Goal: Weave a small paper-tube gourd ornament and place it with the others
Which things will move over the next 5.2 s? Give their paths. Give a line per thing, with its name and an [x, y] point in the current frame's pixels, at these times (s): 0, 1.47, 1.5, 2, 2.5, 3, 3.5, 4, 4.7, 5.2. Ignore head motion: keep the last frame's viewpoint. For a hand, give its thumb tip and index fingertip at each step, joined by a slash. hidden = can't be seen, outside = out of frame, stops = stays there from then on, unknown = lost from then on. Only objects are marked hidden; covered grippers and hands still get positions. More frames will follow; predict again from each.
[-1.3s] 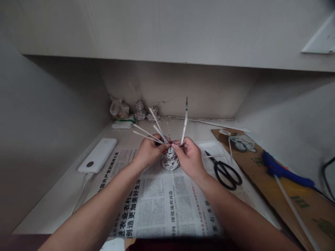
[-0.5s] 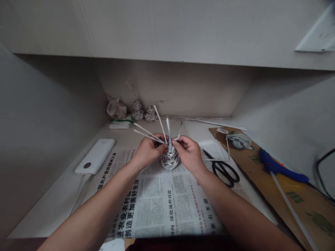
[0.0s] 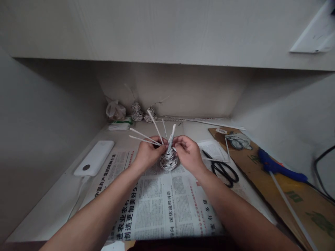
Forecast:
woven paper-tube gourd with loose ends: [169, 159] [171, 161] [171, 161] [172, 166] [175, 169] [173, 165] [167, 160] stops
left hand: [168, 146]/[168, 144] [170, 146]/[171, 148] [170, 146]/[171, 147] [171, 150]/[169, 143] [173, 155]/[175, 145] [170, 149]/[170, 148] [164, 144]/[164, 145] [164, 148]/[166, 150] [164, 146]/[165, 148] [166, 153]/[165, 149]
right hand: [174, 144]/[172, 142] [172, 142]/[174, 143] [172, 142]/[174, 143] [171, 144]/[172, 144] [169, 145]/[172, 145] [176, 141]/[174, 146] [168, 147]/[171, 145] [169, 154]/[170, 153] [170, 153]/[170, 156] [171, 150]/[171, 153]

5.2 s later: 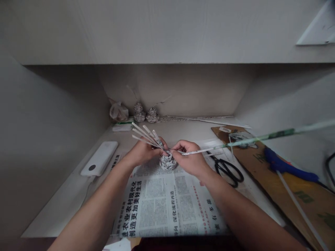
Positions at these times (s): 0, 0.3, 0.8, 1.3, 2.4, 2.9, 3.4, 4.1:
woven paper-tube gourd with loose ends: [167, 160] [168, 161] [170, 160] [164, 155] [166, 160] stops
left hand: [169, 153]/[168, 149] [169, 153]/[167, 152] [169, 151]/[168, 150] [163, 141]/[161, 143] [167, 147]/[166, 148] [167, 145]/[164, 150] [170, 149]/[168, 148] [169, 152]/[169, 149]
right hand: [173, 150]/[173, 153] [173, 150]/[172, 152] [171, 151]/[169, 154] [182, 135]/[181, 138] [171, 151]/[167, 139] [173, 151]/[172, 153] [172, 151]/[169, 152] [173, 150]/[172, 152]

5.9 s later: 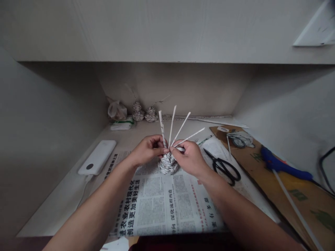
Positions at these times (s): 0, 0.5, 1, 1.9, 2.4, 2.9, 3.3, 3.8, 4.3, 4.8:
woven paper-tube gourd with loose ends: [167, 162] [168, 163] [169, 162] [164, 153] [169, 160] [168, 162] [169, 162] [169, 162] [173, 153] [174, 152]
left hand: [170, 152]/[166, 148] [170, 153]/[167, 147] [170, 152]/[167, 148] [164, 143]/[157, 141] [170, 149]/[163, 147] [170, 149]/[164, 146] [171, 150]/[164, 147] [169, 150]/[163, 147] [170, 147]/[165, 147] [169, 149]/[166, 148]
right hand: [171, 148]/[170, 151] [171, 148]/[169, 150] [171, 149]/[168, 150] [168, 150]/[172, 156] [171, 143]/[171, 145] [168, 148]/[170, 145] [173, 149]/[170, 145] [171, 146]/[172, 146] [176, 142]/[174, 144] [178, 144]/[176, 146]

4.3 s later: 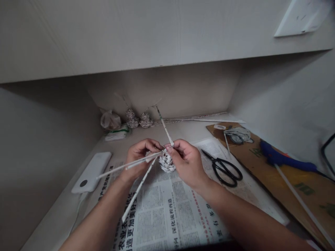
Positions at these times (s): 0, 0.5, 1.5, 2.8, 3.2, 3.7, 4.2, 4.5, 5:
woven paper-tube gourd with loose ends: [167, 160] [167, 159] [168, 170] [165, 166] [166, 167] [168, 171] [167, 172] [170, 176] [173, 175]
left hand: [163, 154]/[158, 155] [162, 157]/[157, 156] [165, 154]/[164, 151] [160, 152]/[160, 151] [162, 151]/[162, 149] [164, 151]/[162, 151] [163, 146]/[159, 148] [166, 158]/[163, 145] [164, 157]/[166, 148]
right hand: [168, 148]/[167, 150] [170, 151]/[169, 153] [167, 149]/[166, 150] [163, 153]/[164, 152] [165, 150]/[164, 149] [164, 152]/[162, 149] [164, 151]/[160, 152] [165, 148]/[162, 148] [168, 145]/[165, 145]

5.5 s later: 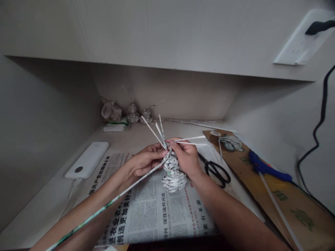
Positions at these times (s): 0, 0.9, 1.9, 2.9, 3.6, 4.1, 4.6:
woven paper-tube gourd with loose ends: [173, 173] [174, 179] [160, 160] [151, 150] [162, 157] stops
left hand: [169, 154]/[170, 148] [168, 161]/[168, 158] [156, 146]/[154, 146] [152, 142]/[150, 141] [160, 146]/[157, 146] [162, 148]/[159, 147] [163, 148]/[160, 148]
right hand: [170, 142]/[166, 142] [166, 146]/[163, 146] [168, 149]/[169, 152] [148, 157]/[146, 156] [164, 146]/[164, 148] stops

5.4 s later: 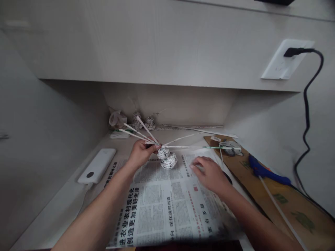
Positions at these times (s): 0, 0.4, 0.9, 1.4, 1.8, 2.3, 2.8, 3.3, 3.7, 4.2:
woven paper-tube gourd with loose ends: [167, 158] [165, 153] [166, 159] [164, 165] stops
black scissors: [225, 177] [213, 174] [192, 181] [181, 179] [181, 175] [182, 174] [184, 172] [182, 173] stops
left hand: [161, 146]/[160, 146] [158, 142]/[157, 142] [162, 146]/[160, 146] [163, 151]/[160, 151] stops
right hand: [192, 165]/[192, 166] [214, 173]/[216, 172] [191, 181]/[189, 184] [178, 169]/[173, 189] [177, 166]/[171, 185] [175, 166]/[172, 184] [176, 165]/[175, 184] [171, 169]/[173, 180] stops

